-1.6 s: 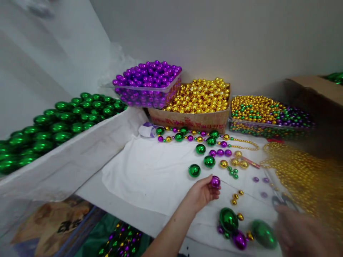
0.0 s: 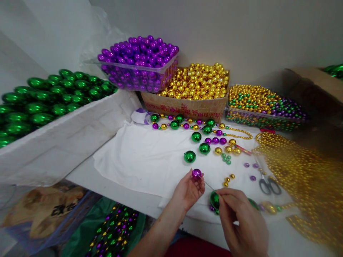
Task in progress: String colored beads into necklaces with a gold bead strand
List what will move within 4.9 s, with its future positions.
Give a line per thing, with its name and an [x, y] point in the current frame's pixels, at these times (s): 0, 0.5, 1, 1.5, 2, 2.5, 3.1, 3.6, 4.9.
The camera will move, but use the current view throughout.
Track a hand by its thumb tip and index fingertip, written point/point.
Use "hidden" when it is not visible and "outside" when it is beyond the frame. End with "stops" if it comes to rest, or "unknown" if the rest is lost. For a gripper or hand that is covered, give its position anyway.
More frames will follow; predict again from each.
long beading needle: [211, 188] [209, 187] [208, 184] [213, 185] [197, 177] [199, 177] [225, 167] [238, 173] hidden
partly strung multicolored bead necklace: [217, 203] [217, 203] [217, 203] [217, 203] [217, 202] [232, 202] [228, 206] stops
large purple bead: [196, 174] [196, 174] [199, 176] [208, 182] [213, 186] [216, 191] [235, 193] stops
small green bead: hidden hidden hidden hidden hidden [231, 154] [220, 162] [214, 167] [202, 172]
left hand: [193, 170]/[201, 174] [192, 170]/[200, 173] [194, 170]/[202, 175] [202, 177]/[206, 172] [211, 181]/[217, 179] [216, 183]/[224, 179] [228, 166]/[236, 164] [212, 166]/[216, 165] [200, 171]/[202, 173]
right hand: [223, 204]/[216, 199] [220, 205]/[215, 199] [212, 193]/[207, 193] [215, 191]/[213, 190] [214, 194]/[214, 179] [218, 194]/[214, 181] [265, 180]/[261, 180] [268, 183]/[268, 181] unknown

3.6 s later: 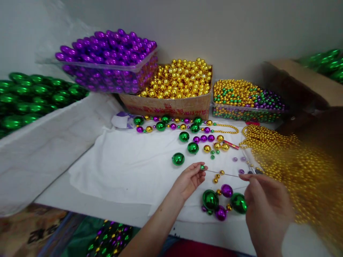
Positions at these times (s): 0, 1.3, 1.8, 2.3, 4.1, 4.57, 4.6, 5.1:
long beading needle: [224, 173] hidden [206, 186] [194, 179] [227, 175] [228, 175] [227, 176] [222, 177]
partly strung multicolored bead necklace: [222, 203] [222, 203] [222, 203] [222, 203] [225, 205] [230, 207] stops
large purple bead: [227, 191] [227, 191] [227, 191] hidden [232, 192] [241, 198] [240, 198] [237, 197]
small green bead: [203, 168] [190, 176] [192, 176] [198, 180] hidden hidden hidden [240, 199]
large gold bead: [207, 148] [207, 148] [207, 148] [207, 148] hidden [199, 174] [198, 175] [196, 180]
small gold bead: [219, 192] [219, 192] [219, 192] hidden [224, 193] [233, 198] [232, 198] hidden
left hand: [201, 167]/[204, 165] [188, 173]/[190, 176] [190, 174]/[191, 176] [195, 177]/[195, 177] [210, 154]/[214, 146] [197, 170]/[200, 168] [196, 171]/[198, 168] [194, 176]/[199, 176]

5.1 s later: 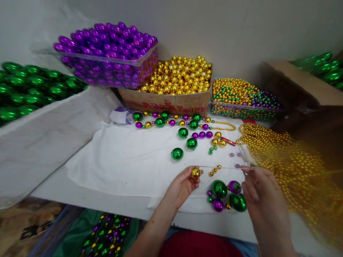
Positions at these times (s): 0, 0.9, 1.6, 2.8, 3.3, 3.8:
long beading needle: [221, 168] [218, 177] [206, 183] [199, 185] [202, 181] [208, 184]
partly strung multicolored bead necklace: [228, 197] [219, 202] [210, 204] [204, 195] [204, 197] [207, 204]
large purple bead: [234, 187] [228, 193] [216, 198] hidden hidden hidden
small green bead: [236, 187] [236, 193] [223, 200] hidden hidden hidden
large gold bead: [196, 172] [192, 171] [191, 173] [193, 176] [195, 176] [199, 183]
left hand: [193, 169]/[198, 169] [189, 169]/[194, 166] [188, 170]/[193, 171] [190, 172]/[193, 171] [189, 174]/[190, 171] [192, 176]/[197, 175]
right hand: [257, 170]/[254, 174] [253, 184]/[247, 180] [231, 202]/[222, 192] [209, 200]/[203, 190] [212, 196]/[207, 188] [213, 196]/[209, 193]

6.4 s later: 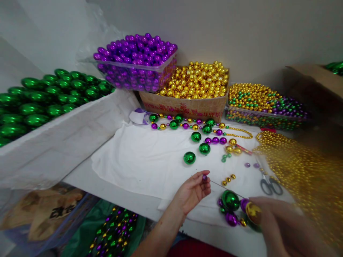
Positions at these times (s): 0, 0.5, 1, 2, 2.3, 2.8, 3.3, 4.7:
long beading needle: hidden [226, 189] [202, 172] [218, 176] [233, 170] [229, 189] hidden [215, 189]
partly strung multicolored bead necklace: hidden [235, 208] [228, 209] [237, 208] [245, 207] [240, 212] hidden [230, 216]
large purple bead: hidden [244, 204] hidden hidden [253, 198] [248, 203] hidden hidden
large gold bead: hidden [251, 211] [247, 206] [241, 199] [262, 194] [256, 207] hidden hidden
small purple bead: [205, 178] [204, 177] [221, 189] [247, 193] hidden hidden hidden hidden
large green bead: [189, 158] [189, 158] [189, 158] [189, 158] [189, 158] [196, 170] [202, 176] [203, 176]
left hand: [203, 177]/[207, 173] [204, 178]/[208, 174] [219, 186]/[220, 188] [229, 184]/[229, 185] [192, 158]/[181, 151] [202, 176]/[197, 161] [208, 183]/[203, 168] [208, 183]/[203, 167]

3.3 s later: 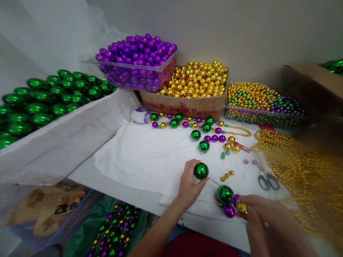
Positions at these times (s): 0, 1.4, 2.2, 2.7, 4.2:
long beading needle: hidden [213, 182] [211, 180] [216, 166] [182, 162]
partly strung multicolored bead necklace: hidden [226, 206] [255, 212] [230, 208] [250, 206]
large green bead: [201, 171] [203, 172] [203, 173] [230, 167] [205, 195]
left hand: [207, 178]/[202, 164] [207, 178]/[203, 163] [207, 180]/[206, 164] [212, 173]/[210, 163] [187, 160]/[202, 160]

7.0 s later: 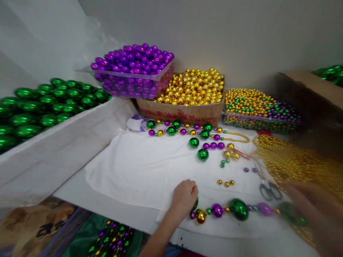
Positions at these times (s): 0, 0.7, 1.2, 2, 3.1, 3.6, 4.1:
long beading needle: [260, 168] [254, 182] [229, 188] [231, 190] [197, 175] [204, 183] [235, 177]
small gold bead: [220, 182] [222, 179] [202, 175] [204, 179] [219, 193] [228, 199] [214, 194]
left hand: [194, 187]/[196, 196] [222, 182]/[224, 182] [201, 174]/[204, 172] [203, 179]/[207, 176] [214, 184]/[215, 187] [231, 202]/[230, 188] [208, 166]/[211, 166]
right hand: [290, 192]/[292, 190] [288, 203]/[297, 214] [261, 200]/[262, 200] [262, 205]/[262, 204] [221, 192]/[218, 197] [236, 190]/[238, 199] [274, 187]/[271, 194]

